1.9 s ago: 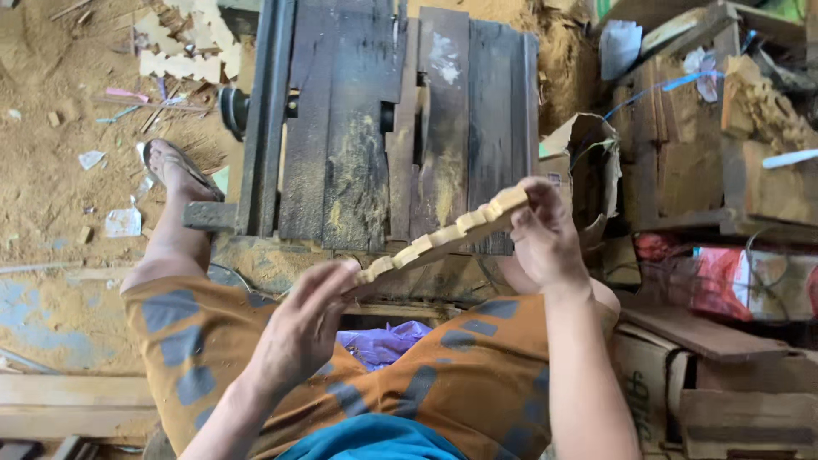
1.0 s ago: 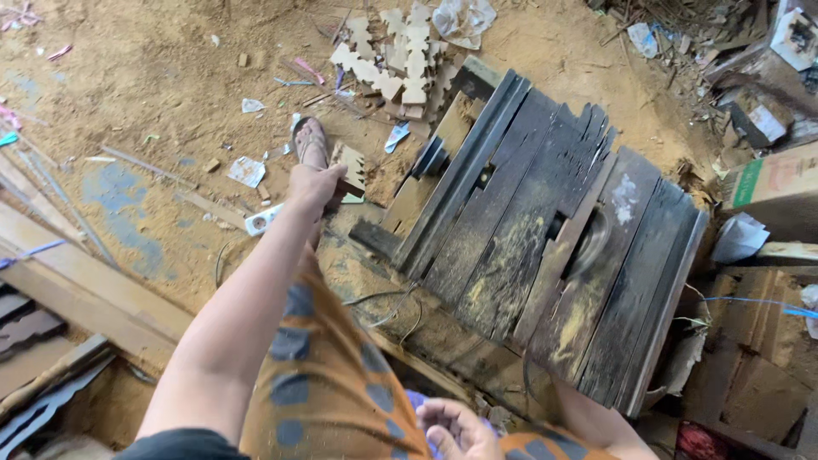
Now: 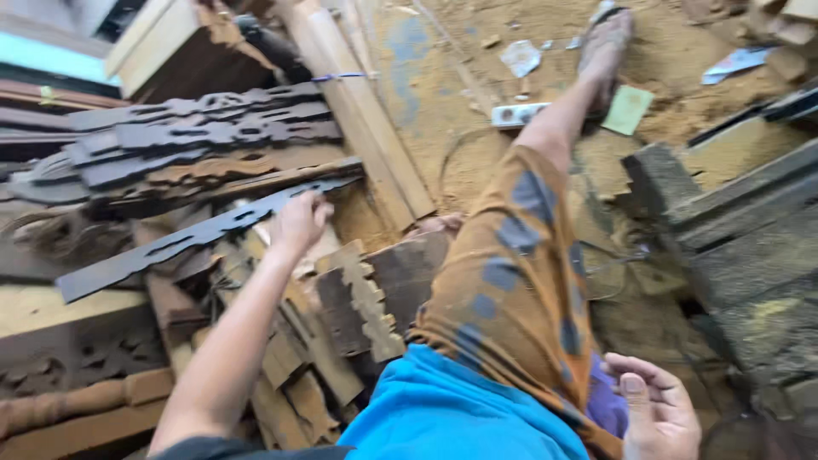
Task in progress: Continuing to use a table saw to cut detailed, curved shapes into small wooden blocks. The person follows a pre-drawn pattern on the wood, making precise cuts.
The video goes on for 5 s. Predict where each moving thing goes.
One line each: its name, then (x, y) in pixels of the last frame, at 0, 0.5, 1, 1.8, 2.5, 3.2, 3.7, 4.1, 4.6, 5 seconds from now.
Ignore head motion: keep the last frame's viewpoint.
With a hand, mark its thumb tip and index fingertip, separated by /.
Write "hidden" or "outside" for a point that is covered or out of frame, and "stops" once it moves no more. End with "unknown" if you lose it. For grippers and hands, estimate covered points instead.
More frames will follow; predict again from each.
notched wooden piece: (368, 302) (345, 298) (558, 320) outside outside outside (741, 458) outside (799, 456) (805, 452)
left hand: (327, 209)/(326, 206) (363, 300)/(331, 293) (492, 332)/(532, 291) (571, 413)/(627, 346) (555, 421)/(623, 383) (582, 413)/(624, 404) outside/(642, 433) outside/(677, 449) outside/(693, 448) (659, 451)/(697, 445)
right hand: (631, 372)/(624, 361) (602, 398)/(601, 388) outside/(696, 396) outside outside outside outside outside outside outside

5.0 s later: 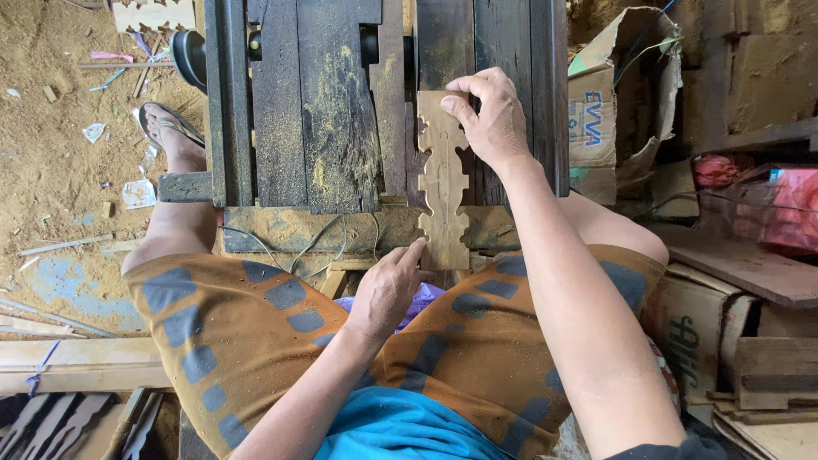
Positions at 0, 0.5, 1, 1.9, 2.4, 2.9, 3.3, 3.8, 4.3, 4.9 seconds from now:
notched wooden piece: (444, 180) (443, 178) (444, 177) (444, 169) (445, 162) (445, 155) (444, 146) (446, 139) (445, 134) (444, 130)
left hand: (423, 273)/(424, 244) (416, 272)/(424, 243) (431, 273)/(425, 240) (415, 262)/(426, 231) (421, 255)/(426, 224) (427, 249)/(424, 214) (427, 238)/(423, 218) (434, 232)/(427, 205) (434, 230)/(425, 201) (433, 224)/(425, 197)
right hand: (444, 99)/(450, 88) (444, 97)/(450, 86) (444, 95)/(450, 84) (444, 84)/(450, 73) (445, 75)/(450, 66) (445, 73)/(451, 61) (445, 63)/(451, 51) (445, 57)/(451, 43) (444, 53)/(450, 39) (441, 45)/(447, 33)

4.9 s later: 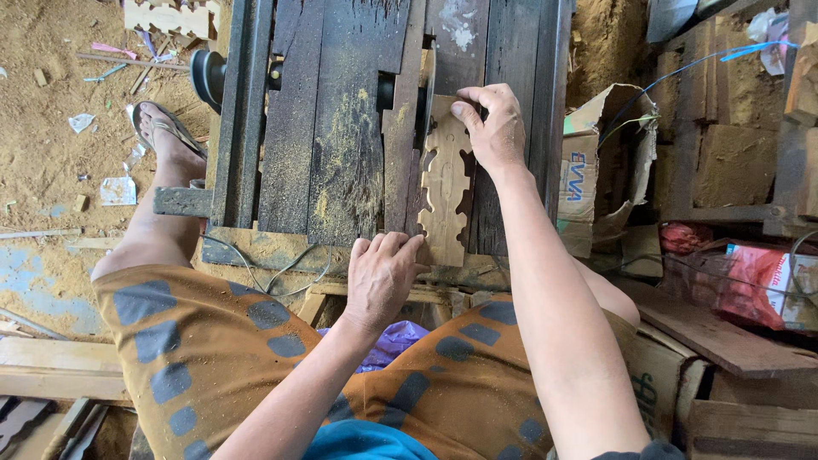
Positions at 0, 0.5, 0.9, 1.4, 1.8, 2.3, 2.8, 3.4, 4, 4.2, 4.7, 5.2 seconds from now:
notched wooden piece: (446, 180) (447, 175) (448, 169) (469, 196) (511, 246) (551, 309) (536, 328) (521, 347) (466, 337) (455, 362) (446, 368) (453, 346)
left hand: (426, 268)/(421, 241) (415, 255)/(419, 243) (425, 254)/(422, 231) (420, 292)/(429, 266) (462, 341)/(454, 271) (447, 337)/(456, 286) (435, 377)/(426, 310) (405, 362)/(398, 322) (433, 394)/(427, 333) (435, 362)/(454, 351) (429, 380)/(428, 374) (364, 341)/(343, 294)
right hand: (452, 103)/(459, 92) (455, 99)/(460, 88) (479, 117)/(481, 103) (475, 211)/(495, 200) (515, 270)/(520, 246) (524, 323)/(536, 306) (531, 347)/(535, 332) (510, 372)/(526, 351) (566, 375)/(599, 360) (551, 392)/(581, 367) (544, 402)/(575, 380) (546, 379)/(582, 355)

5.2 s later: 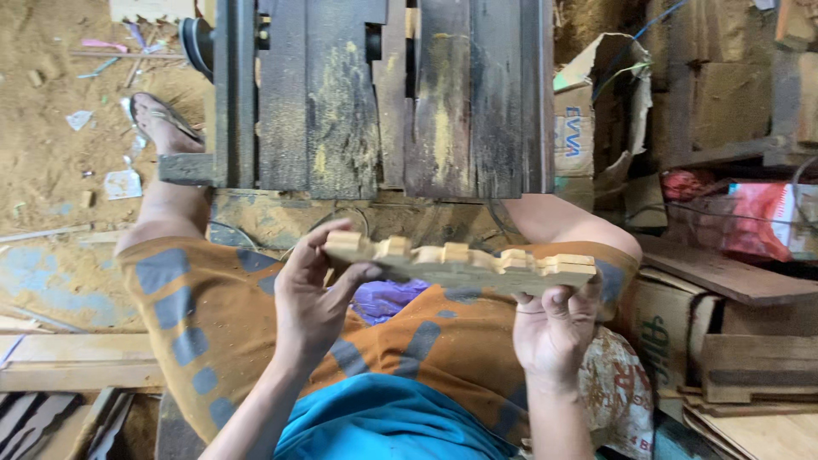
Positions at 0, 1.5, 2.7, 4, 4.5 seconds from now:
notched wooden piece: (460, 267) (395, 177) (394, 169) (395, 162) (395, 159)
left hand: (373, 267)/(350, 224) (400, 159)/(385, 120) (399, 151)/(386, 111) (400, 145)/(386, 107) (400, 141)/(386, 103)
right hand: (554, 293)/(587, 267) (398, 232)/(394, 227) (398, 224)/(393, 219) (398, 218)/(393, 214) (398, 216)/(394, 210)

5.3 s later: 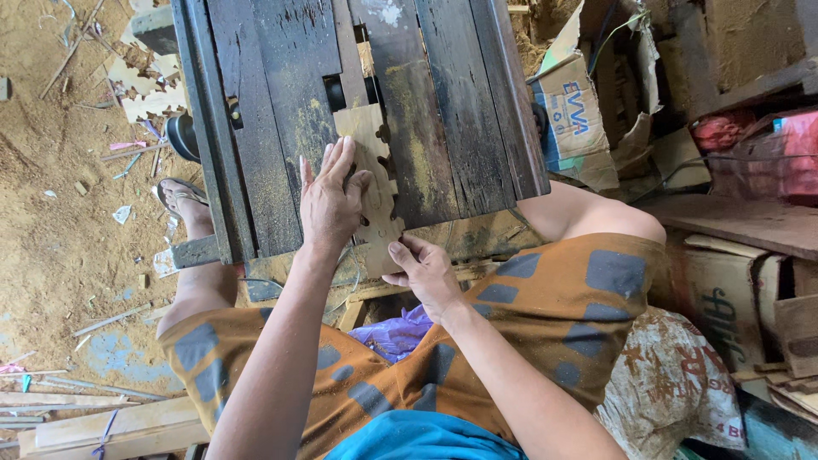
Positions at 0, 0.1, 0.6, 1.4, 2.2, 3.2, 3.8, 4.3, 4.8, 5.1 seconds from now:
notched wooden piece: (372, 190) (372, 190) (372, 182) (368, 169) (369, 161) (365, 147) (365, 139) (364, 133) stops
left hand: (371, 172)/(351, 140) (371, 171)/(351, 138) (369, 163)/(348, 129) (368, 150)/(348, 117) (367, 144)/(346, 111) (364, 126)/(341, 94) (360, 120)/(337, 90) (358, 114)/(337, 84) stops
right hand: (388, 244)/(385, 236) (388, 243)/(386, 236) (387, 255)/(385, 253) (386, 242)/(385, 241) (386, 234)/(385, 240) (394, 227)/(402, 204) (393, 219)/(398, 193) (393, 215)/(398, 189) stops

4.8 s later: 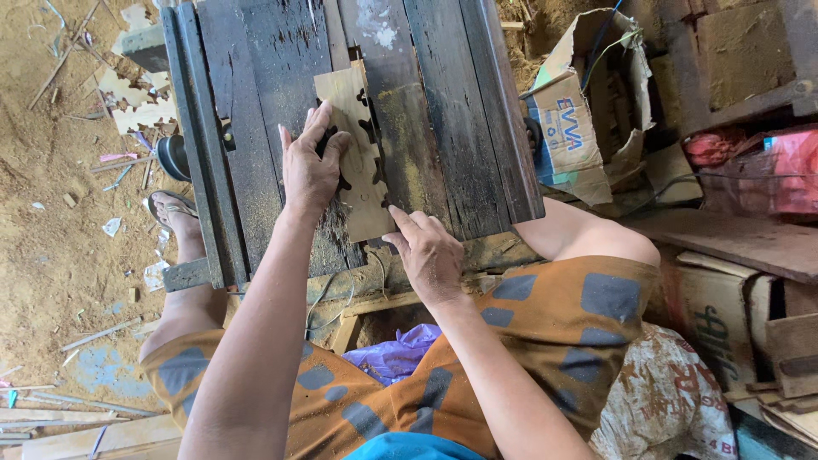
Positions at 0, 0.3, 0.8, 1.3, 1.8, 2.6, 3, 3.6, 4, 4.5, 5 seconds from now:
notched wooden piece: (357, 155) (356, 153) (357, 148) (356, 147) (355, 143) (221, 318) (236, 334) (262, 340) (267, 352) (257, 354) (254, 369)
left hand: (351, 134)/(329, 103) (350, 134)/(330, 102) (350, 129)/(331, 99) (349, 128)/(330, 96) (350, 123)/(329, 92) (196, 310)/(157, 295) (196, 348)/(159, 323) (157, 373)/(147, 346) (148, 392)/(139, 365) (152, 394)/(153, 367) (161, 397)/(147, 385)
right hand: (386, 237)/(391, 211) (385, 235)/(390, 210) (385, 231)/(390, 206) (385, 229)/(389, 204) (384, 225)/(389, 200) (313, 374)/(317, 321) (324, 356)/(346, 335) (369, 318)/(378, 300) (375, 322)/(380, 297) (359, 394)/(359, 302) (353, 422)/(352, 331)

